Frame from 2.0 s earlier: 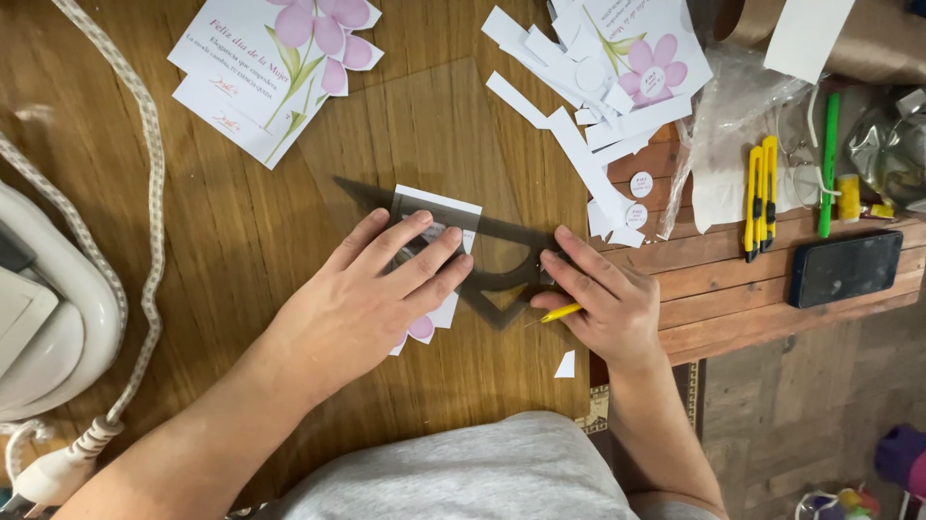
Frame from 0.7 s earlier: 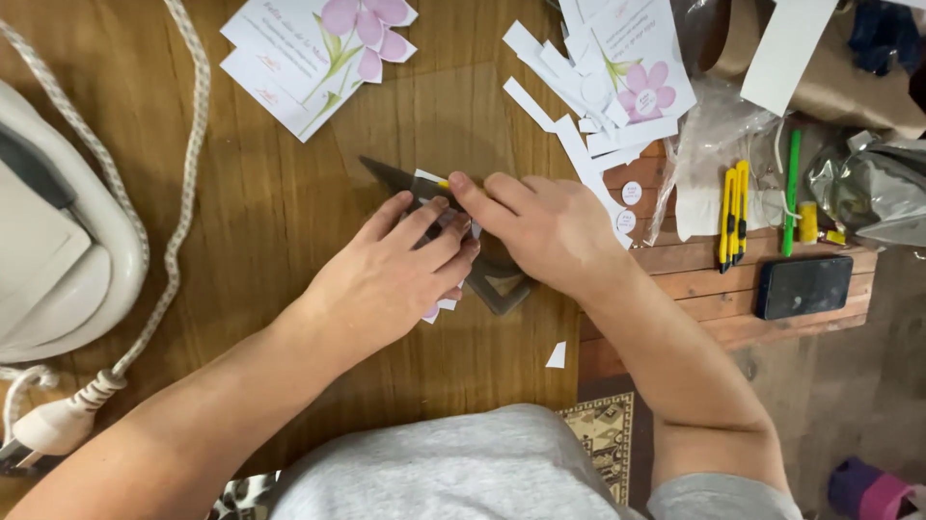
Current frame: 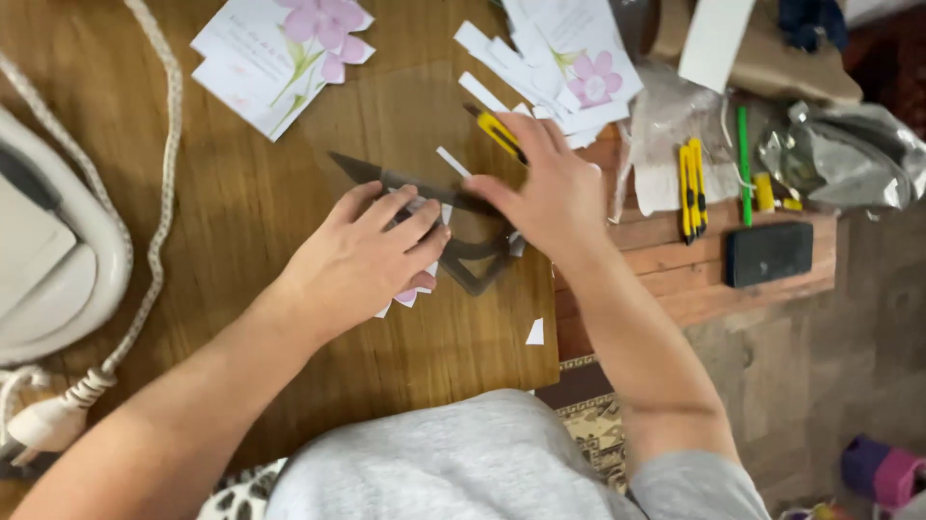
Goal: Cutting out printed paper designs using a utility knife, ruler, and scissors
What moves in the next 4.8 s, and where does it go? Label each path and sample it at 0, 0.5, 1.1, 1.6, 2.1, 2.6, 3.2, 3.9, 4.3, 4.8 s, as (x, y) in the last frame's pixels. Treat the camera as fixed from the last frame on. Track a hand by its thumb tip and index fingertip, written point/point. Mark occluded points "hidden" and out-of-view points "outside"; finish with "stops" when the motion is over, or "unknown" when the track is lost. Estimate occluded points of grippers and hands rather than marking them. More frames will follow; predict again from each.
yellow utility knife: (499, 134) (504, 248) (558, 249) (564, 249) (617, 211) (663, 87) (676, 40) (724, 24) (615, 71) (495, 163)
translucent gray set square: (453, 224) (460, 251) (504, 221) (507, 217) (562, 174) (592, 205) stops
flower card with cut-out petals: (417, 243) (415, 227) (418, 250) (415, 227) outside (280, 19) (258, 31) stops
rectangular pink flower card: (576, 52) (576, 52) (576, 52) (576, 52) (576, 52) (576, 52) (609, 10) (630, 30) (491, 106) (376, 199)
thin white paper strip: (454, 162) (539, 163) (539, 163) (539, 163) hidden hidden hidden hidden hidden hidden
left hand: (432, 272)/(438, 227) (445, 287)/(442, 276) (418, 280)/(396, 176) (408, 220)/(389, 179) (251, 27)/outside (312, 114)/(233, 48) (409, 246)/(393, 172) (409, 249)/(395, 181) (402, 259)/(382, 221) (407, 265)/(391, 206)
right hand: (465, 179)/(499, 119) (478, 309)/(519, 228) (524, 287)/(574, 247) (534, 279)/(569, 243) (598, 226)/(613, 210) (638, 110)/(660, 87) (641, 81)/(676, 59) (690, 64)/(711, 50) (564, 103)/(587, 87) (465, 200)/(484, 148)

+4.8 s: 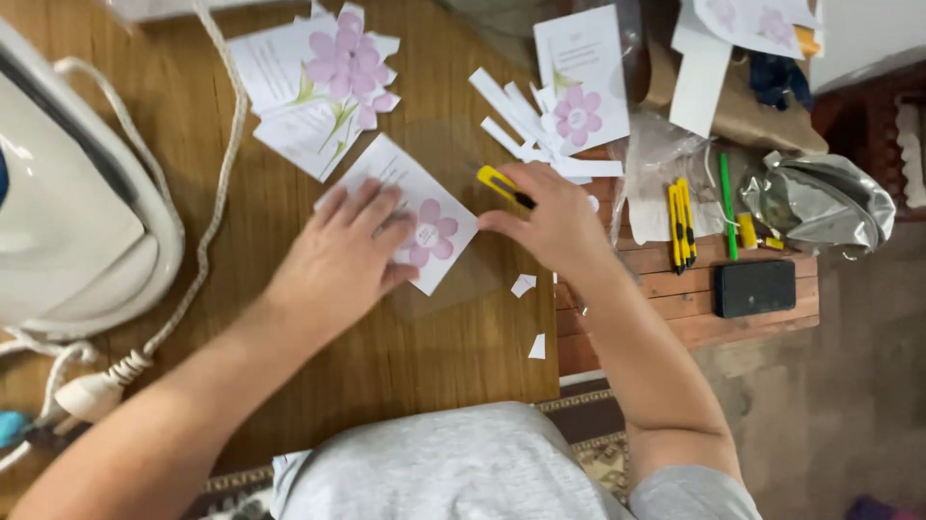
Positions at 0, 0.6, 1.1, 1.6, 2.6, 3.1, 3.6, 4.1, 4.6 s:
left hand: (421, 275)/(410, 221) (393, 259)/(403, 190) (391, 258)/(398, 194) (394, 262)/(397, 194) (392, 257)/(402, 205) stops
right hand: (476, 217)/(494, 174) (471, 221)/(426, 218) (465, 212)/(427, 221) (444, 218)/(421, 221) (463, 214)/(421, 220) (463, 222)/(424, 223) (467, 230)/(423, 226) (461, 234)/(426, 228) (465, 239)/(428, 229)

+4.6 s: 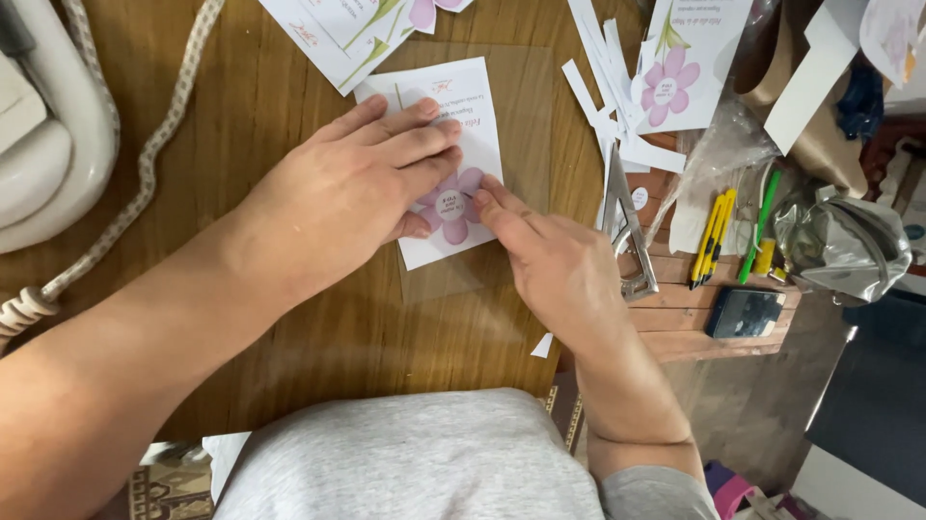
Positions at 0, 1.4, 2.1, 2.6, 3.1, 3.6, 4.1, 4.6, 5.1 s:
rectangular pink flower card: (434, 163) (438, 168) (437, 167) (433, 175) (429, 174) (426, 180) (427, 188) (427, 189) (422, 213)
left hand: (423, 222)/(448, 161) (449, 226)/(461, 167) (448, 228)/(459, 164) (463, 246)/(448, 168) (458, 250)/(464, 163) (473, 249)/(458, 161) (467, 239)/(471, 173) (467, 241)/(468, 172) (463, 177)/(448, 195)
right hand: (517, 224)/(476, 201) (520, 228)/(490, 201) (528, 253)/(491, 205) (532, 232)/(491, 199) (524, 232)/(492, 202) (532, 243)/(494, 202) (528, 239)/(493, 206) (532, 254)/(495, 210) (528, 257)/(495, 212)

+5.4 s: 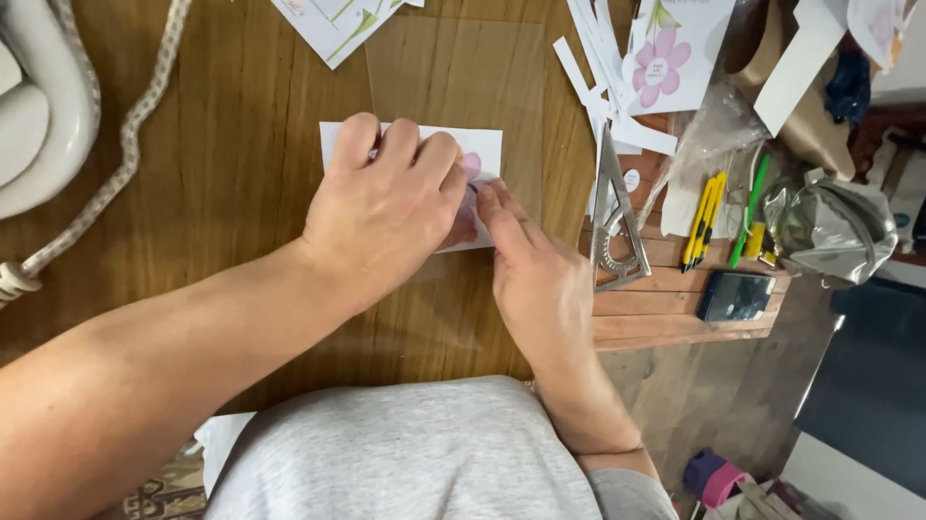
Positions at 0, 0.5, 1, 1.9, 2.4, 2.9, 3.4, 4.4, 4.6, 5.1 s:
rectangular pink flower card: (411, 188) (411, 189) (420, 209) (417, 207) (417, 208) (420, 212) (433, 219) (434, 219) (435, 217) (447, 224)
left hand: (464, 148)/(432, 176) (472, 152)/(429, 181) (449, 212)/(437, 157) (457, 226)/(459, 144) (454, 222)/(458, 146) (441, 191)/(448, 146) (449, 241)/(463, 159) (454, 241)/(463, 155) (455, 235)/(467, 155) (465, 231)/(453, 159)

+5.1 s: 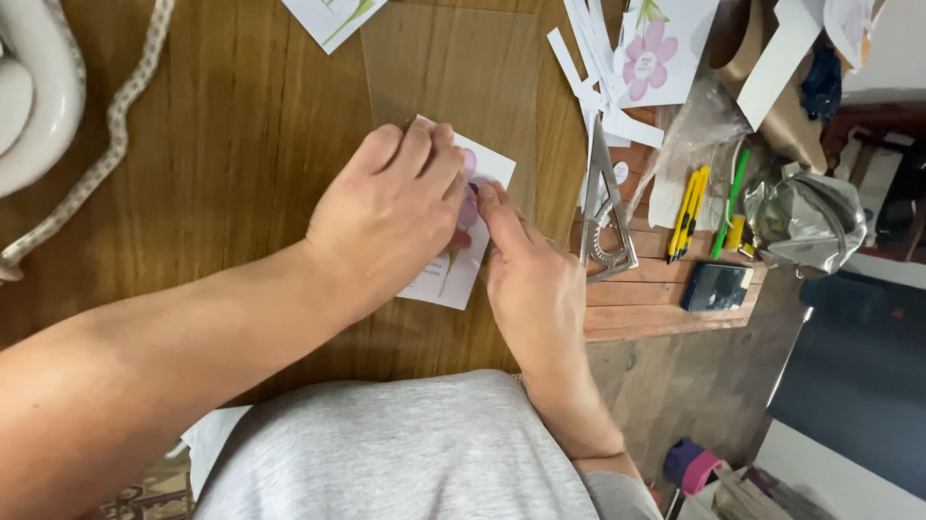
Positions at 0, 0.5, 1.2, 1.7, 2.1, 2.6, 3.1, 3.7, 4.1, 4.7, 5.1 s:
yellow utility knife: (479, 194) (482, 194) (485, 198) (487, 201) (485, 202) (483, 202) (487, 205) (485, 202) (487, 208) stops
rectangular pink flower card: (444, 214) (451, 229) (456, 232) (459, 232) (458, 232) (457, 230) (478, 226) (477, 222) stops
left hand: (462, 221)/(450, 148) (459, 203)/(449, 163) (458, 174)/(451, 165) (453, 178)/(456, 165) (458, 169)/(441, 178) (450, 170)/(441, 172) (460, 245)/(475, 164) (460, 240)/(446, 185) (461, 226)/(456, 177) (440, 189)/(446, 182) (441, 188)/(447, 182)
right hand: (501, 235)/(485, 187) (518, 236)/(482, 188) (513, 225)/(485, 190) (511, 229)/(487, 194) (513, 244)/(488, 194) (514, 248)/(489, 197) (513, 233)/(487, 212) (516, 235)/(489, 195) (522, 250)/(490, 199) (517, 246)/(490, 201) (516, 251)/(490, 208)

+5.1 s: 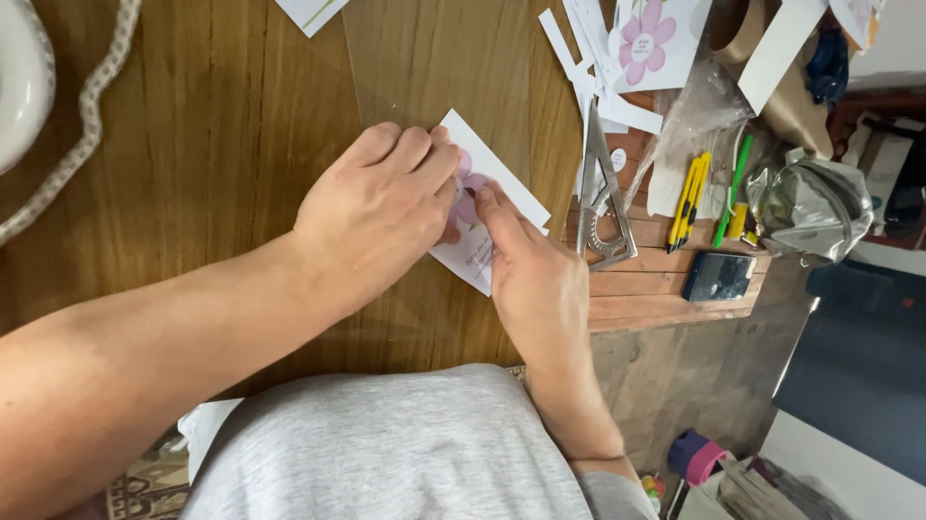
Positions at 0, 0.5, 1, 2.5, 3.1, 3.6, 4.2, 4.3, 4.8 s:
yellow utility knife: (477, 196) (477, 197) (477, 199) (475, 209) (476, 209) (474, 207) (474, 212) (473, 215) (491, 219)
rectangular pink flower card: (470, 202) (477, 197) (478, 198) (475, 193) (477, 194) (476, 181) (477, 177) (476, 180) (485, 187)
left hand: (426, 169)/(433, 164) (462, 220)/(452, 171) (443, 178)/(441, 177) (440, 186)/(426, 199) (453, 212)/(446, 173) (450, 195)/(466, 171) (449, 194)/(460, 162) (450, 188)/(455, 166) (441, 244)/(451, 159)
right hand: (506, 235)/(478, 190) (516, 243)/(479, 185) (509, 237)/(480, 193) (504, 259)/(483, 206) (515, 249)/(479, 200) (505, 240)/(477, 198) (500, 251)/(480, 204) (502, 254)/(477, 209) (455, 245)/(472, 198)

